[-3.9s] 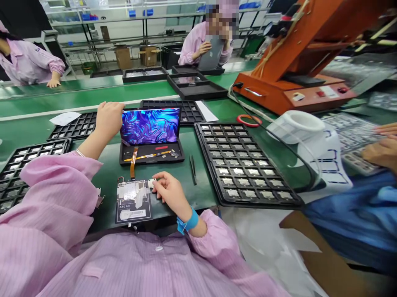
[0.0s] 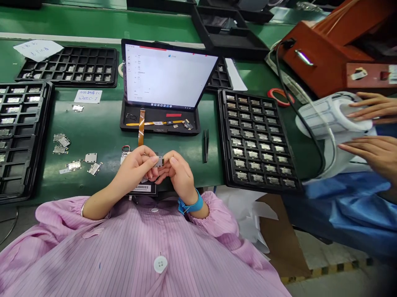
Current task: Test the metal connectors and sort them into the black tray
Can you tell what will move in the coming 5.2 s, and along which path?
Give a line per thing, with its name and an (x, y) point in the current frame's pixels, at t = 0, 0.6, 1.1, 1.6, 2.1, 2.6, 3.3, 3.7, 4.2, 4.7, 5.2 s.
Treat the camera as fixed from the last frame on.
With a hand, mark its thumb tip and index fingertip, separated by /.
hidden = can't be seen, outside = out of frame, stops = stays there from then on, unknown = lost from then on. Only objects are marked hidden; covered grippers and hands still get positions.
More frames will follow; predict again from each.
silver metal connector: (159, 162) (162, 141) (159, 140) (164, 148) (163, 156) (162, 157) stops
left hand: (161, 156)/(154, 160) (149, 166)/(153, 159) stops
right hand: (169, 157)/(163, 165) (168, 153)/(171, 150) (163, 145)/(162, 143) (166, 151)/(170, 149) (167, 153)/(168, 152) (162, 154)/(162, 152) stops

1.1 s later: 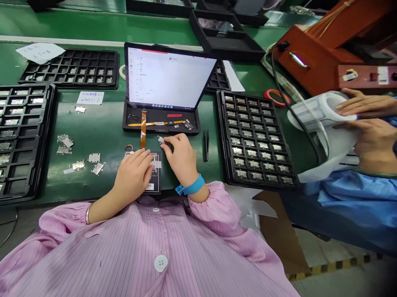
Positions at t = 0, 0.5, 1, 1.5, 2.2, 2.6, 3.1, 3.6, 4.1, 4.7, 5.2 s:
silver metal connector: (161, 140) (166, 148) (166, 155) stops
left hand: (152, 166)/(156, 158) (151, 166)/(155, 158) (152, 165)/(156, 158) (152, 165)/(156, 158) (150, 166)/(159, 156) (151, 166)/(155, 157) (151, 166)/(155, 158) (152, 166)/(156, 158) (151, 166)/(156, 157) (160, 163)/(163, 152) (163, 159)/(167, 154)
right hand: (165, 145)/(164, 142) (168, 150)/(172, 149) (170, 152)/(170, 151) (164, 153)/(165, 152) (163, 154)/(163, 151) (165, 153)/(164, 151) (164, 154)/(164, 152) (165, 154)/(164, 152) (163, 154)/(163, 151) (171, 153)/(164, 151) (169, 154)/(168, 150)

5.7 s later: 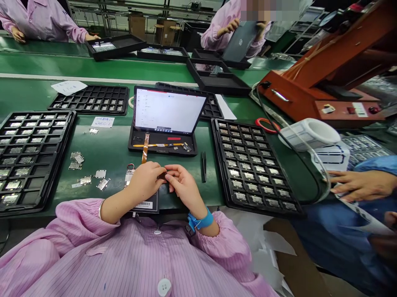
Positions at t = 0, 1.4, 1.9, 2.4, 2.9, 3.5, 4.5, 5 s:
silver metal connector: (94, 131) (94, 131) (95, 133) (115, 146) (140, 201) (141, 206) hidden hidden
silver metal connector: (103, 184) (116, 159) (118, 164) stops
left hand: (162, 177)/(165, 175) (125, 154)/(110, 138) (94, 135)/(95, 134) (115, 148)/(114, 145) (141, 198)/(154, 190) (144, 206)/(157, 195) (152, 170)/(153, 160) (165, 179)/(164, 176)

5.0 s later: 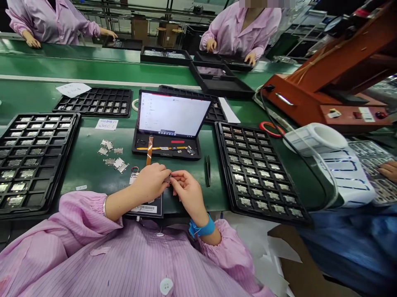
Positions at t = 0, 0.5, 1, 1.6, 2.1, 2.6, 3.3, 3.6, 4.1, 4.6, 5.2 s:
silver metal connector: (169, 177) (165, 179) (164, 179) (169, 181) hidden hidden (178, 180) (180, 175) (182, 175) (184, 176) (185, 176)
silver metal connector: hidden hidden hidden hidden hidden hidden (120, 163) (117, 164) (120, 164) (175, 176) (179, 181)
left hand: (168, 183)/(167, 180) (154, 179)/(152, 178) (154, 180)/(153, 178) (171, 181)/(170, 182) unknown
right hand: (170, 178)/(171, 177) (167, 188)/(160, 183) (167, 184)/(166, 174) (174, 178)/(173, 176) (177, 183)/(181, 187) (189, 183)/(188, 189) (185, 178)/(184, 184) (184, 177)/(182, 180) (185, 179)/(182, 181) (185, 179)/(185, 186) (183, 182)/(187, 189)

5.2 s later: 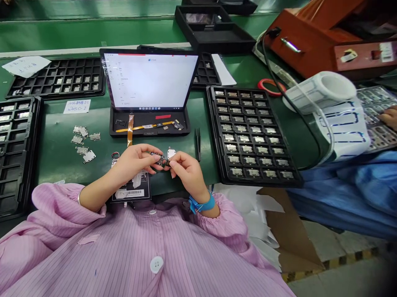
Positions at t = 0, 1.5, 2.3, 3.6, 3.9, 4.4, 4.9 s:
silver metal connector: (161, 161) (158, 163) (155, 158) stops
left hand: (163, 156)/(162, 154) (164, 163)/(160, 159) (156, 161)/(153, 156) (141, 163)/(138, 160) (142, 162)/(137, 160) (148, 159)/(136, 159) (142, 160)/(136, 159)
right hand: (169, 161)/(174, 168) (166, 164)/(170, 170) (157, 158)/(160, 160) (156, 161)/(152, 154) stops

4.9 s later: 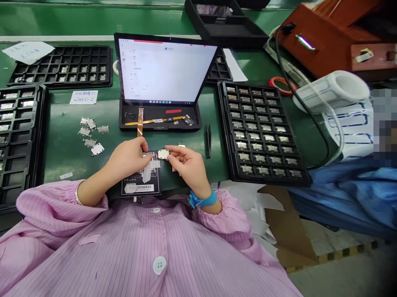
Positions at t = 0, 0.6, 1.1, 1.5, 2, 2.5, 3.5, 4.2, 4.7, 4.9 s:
left hand: (153, 155)/(146, 154) (152, 155)/(146, 154) (155, 155)/(145, 154) (164, 161)/(162, 152) (163, 158)/(162, 156) (163, 159)/(163, 152) (152, 153)/(151, 154) stops
right hand: (168, 156)/(164, 149) (167, 157)/(163, 150) (166, 157)/(162, 150) (169, 155)/(165, 149) (166, 156)/(168, 148) (167, 156)/(167, 151) (164, 163)/(158, 158) (165, 162)/(154, 158) (172, 156)/(158, 157) (165, 158)/(157, 153)

